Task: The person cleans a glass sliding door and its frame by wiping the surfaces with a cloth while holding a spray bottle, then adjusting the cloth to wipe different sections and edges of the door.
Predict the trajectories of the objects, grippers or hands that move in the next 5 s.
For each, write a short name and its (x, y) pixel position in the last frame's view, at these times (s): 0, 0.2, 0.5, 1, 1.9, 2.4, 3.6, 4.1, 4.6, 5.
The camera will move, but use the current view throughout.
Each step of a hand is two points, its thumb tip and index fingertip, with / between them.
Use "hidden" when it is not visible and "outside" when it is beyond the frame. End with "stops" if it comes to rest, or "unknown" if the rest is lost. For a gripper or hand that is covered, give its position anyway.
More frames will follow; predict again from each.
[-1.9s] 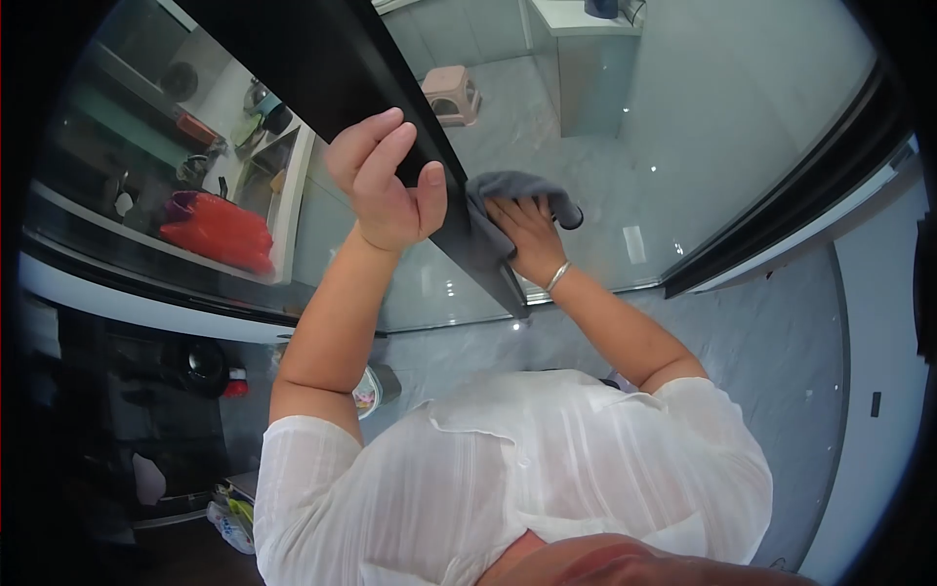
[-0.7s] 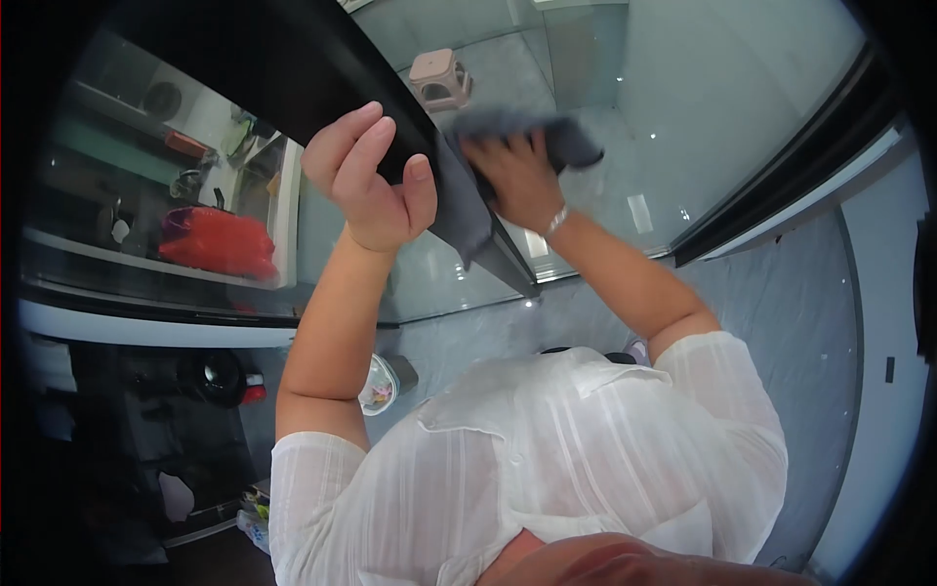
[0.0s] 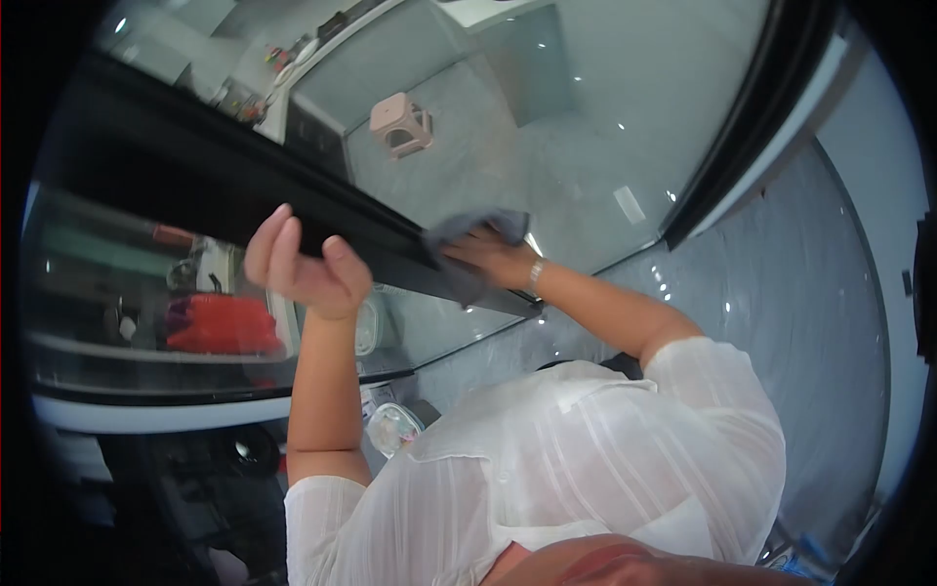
grey and yellow cleaning cloth: (468, 243) (401, 116) (720, 73) (626, 54) (748, 80) (744, 68) (754, 45) (411, 224) (771, 47) (758, 54)
left hand: (333, 233)/(286, 222) (330, 233)/(286, 220) (333, 228)/(293, 213) (331, 223)/(293, 209) (331, 207)/(284, 186) (335, 197)/(283, 177) (329, 221)/(282, 189) (314, 306)/(267, 256) (323, 292)/(274, 262) (325, 231)/(284, 208)
right hand: (474, 267)/(442, 250) (423, 172)/(385, 107) (692, 58)/(726, 47) (552, 90)/(600, 66) (714, 64)/(712, 62) (734, 74)/(743, 63) (727, 23)/(735, 23) (428, 247)/(400, 217) (742, 38)/(740, 36) (731, 58)/(738, 42)

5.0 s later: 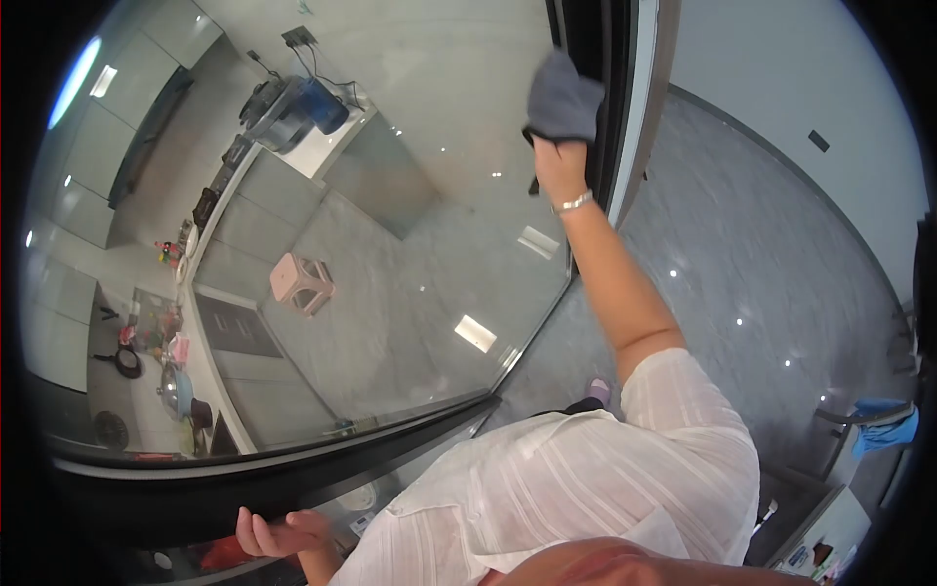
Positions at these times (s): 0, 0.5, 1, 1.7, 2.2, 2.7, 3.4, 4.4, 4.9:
grey and yellow cleaning cloth: (562, 103) (572, 55) (576, 54) (523, 21) (455, 404) (614, 521) (689, 465) (785, 509) (739, 553)
left hand: (282, 520)/(250, 519) (277, 503)/(239, 504) (282, 501)/(237, 502) (303, 560)/(249, 544) unknown
right hand: (536, 129)/(537, 103) (535, 93)/(531, 68) (534, 87)/(530, 63) (478, 47)/(489, 6) (485, 401)/(463, 391) (644, 506)/(633, 504) unknown

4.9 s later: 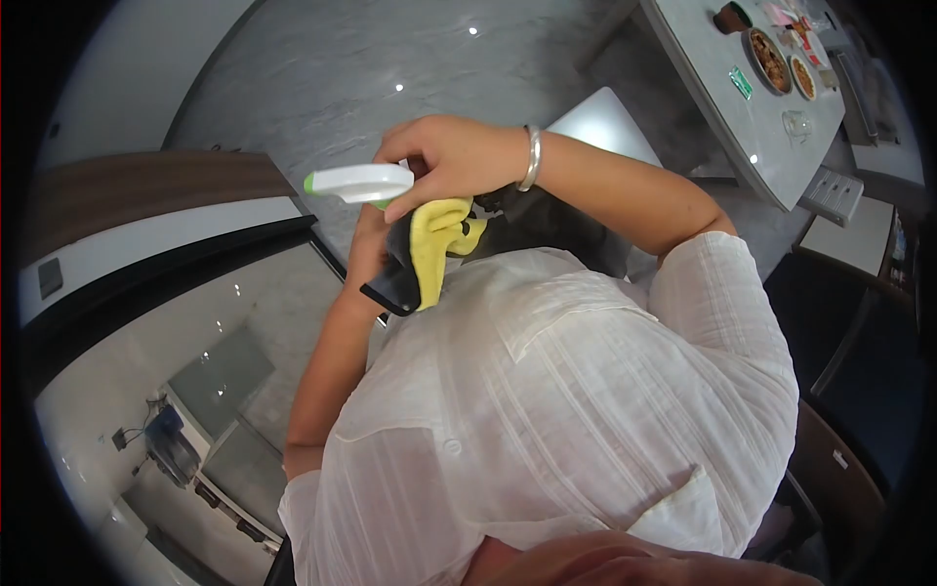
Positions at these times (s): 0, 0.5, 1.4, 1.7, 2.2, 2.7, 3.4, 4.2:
grey and yellow cleaning cloth: (430, 249) (350, 264) (350, 217) (348, 214) (378, 128) (429, 106) (491, 62) (509, 71)
white spray bottle with green trigger: (366, 186) (279, 262) (278, 216) (282, 207) (311, 112) (363, 93) (435, 35) (441, 13)
grey dining chair with black bag on its back: (593, 146) (583, 169) (580, 174) (578, 173) (607, 153) (629, 133) (654, 155) (654, 54)
left hand: (415, 213)/(411, 181) (350, 276)/(327, 248) (356, 231)/(341, 215) (355, 220)/(329, 204) (383, 133)/(357, 119) (437, 106)/(410, 98) (499, 67)/(472, 51) (515, 84)/(496, 75)
right hand: (397, 209)/(377, 187) (571, 183)/(581, 190) (566, 180)/(564, 198) (557, 171)/(558, 193) (587, 185)/(582, 167) (641, 134)/(636, 129) (671, 151)/(668, 150) outside

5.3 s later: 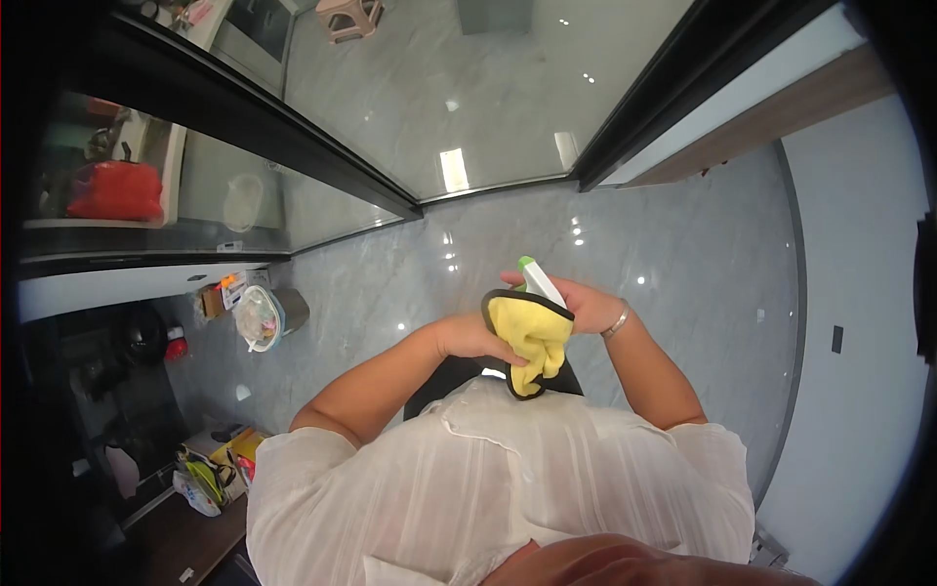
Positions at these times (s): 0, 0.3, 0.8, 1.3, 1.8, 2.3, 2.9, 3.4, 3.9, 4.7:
grey and yellow cleaning cloth: (530, 337) (504, 282) (452, 252) (372, 194) (369, 205) (367, 206) (367, 207) (370, 204) (431, 245) (511, 256)
white spray bottle with green trigger: (539, 286) (511, 245) (514, 250) (541, 275) (592, 305) (540, 310) (577, 313) (585, 290) (604, 260) (595, 273)
left hand: (522, 365)/(545, 333) (502, 303)/(514, 279) (455, 269)/(453, 247) (360, 211)/(364, 199) (355, 205)/(360, 194) (355, 205)/(358, 194) (355, 205)/(360, 194) (357, 202)/(362, 191) (421, 241)/(419, 229) (491, 260)/(515, 239)
right hand: (539, 338)/(505, 276) (512, 287)/(499, 243) (521, 234)/(525, 214) (562, 242)/(563, 227) (637, 291)/(637, 278) (564, 291)/(567, 275) (596, 288)/(602, 274) (595, 260)/(600, 250) (607, 243)/(614, 245) (598, 276)/(607, 275)

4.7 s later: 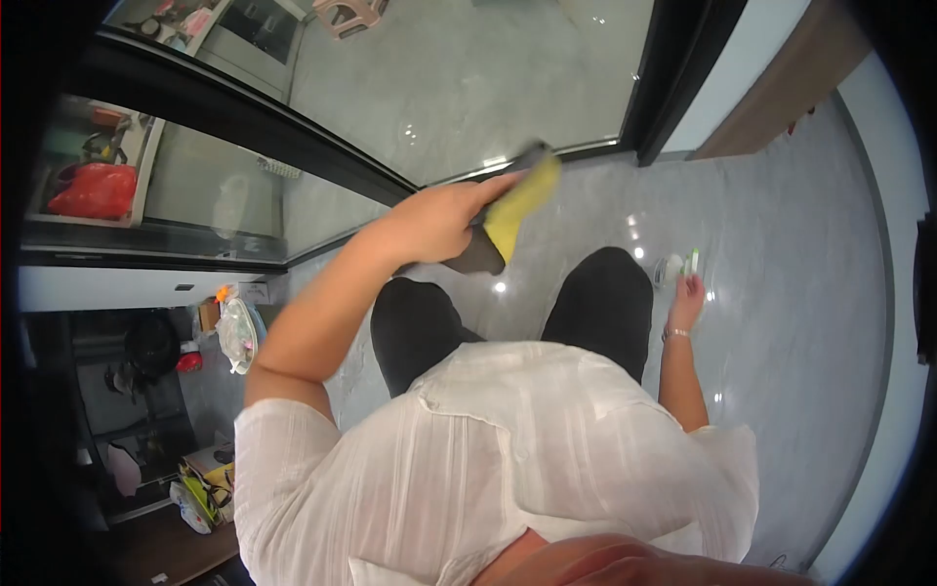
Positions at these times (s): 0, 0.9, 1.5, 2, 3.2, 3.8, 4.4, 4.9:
grey and yellow cleaning cloth: (507, 214) (415, 233) hidden hidden hidden hidden hidden hidden
left hand: (464, 224)/(512, 179) (368, 181)/(376, 146) unknown
right hand: (679, 278)/(691, 276) (421, 189)/(410, 191) unknown

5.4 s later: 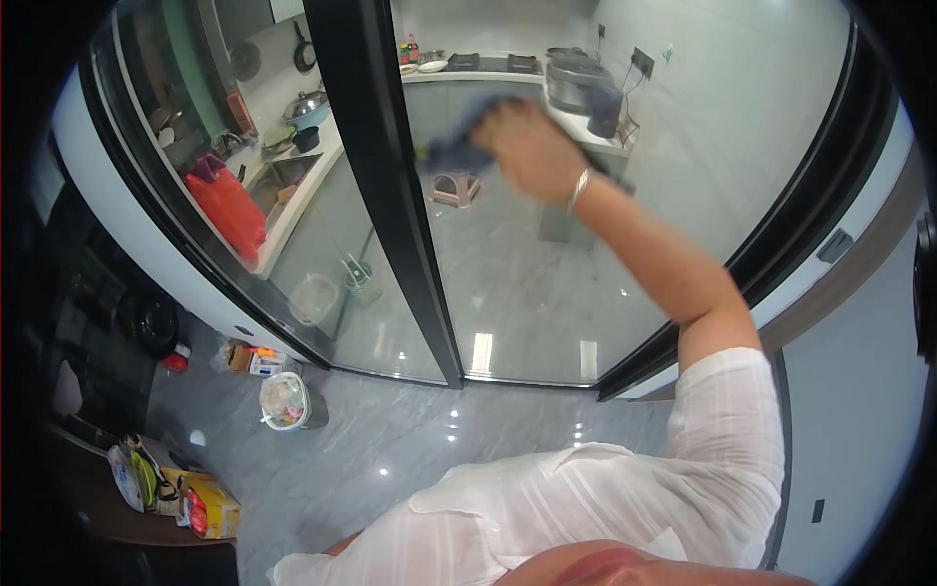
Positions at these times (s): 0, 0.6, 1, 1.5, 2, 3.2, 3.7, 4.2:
grey and yellow cleaning cloth: (483, 135) (493, 257) (494, 258) (496, 259) (747, 242) (467, 302) (692, 300) (533, 271)
right hand: (508, 154)/(477, 132) (510, 257)/(485, 250) unknown

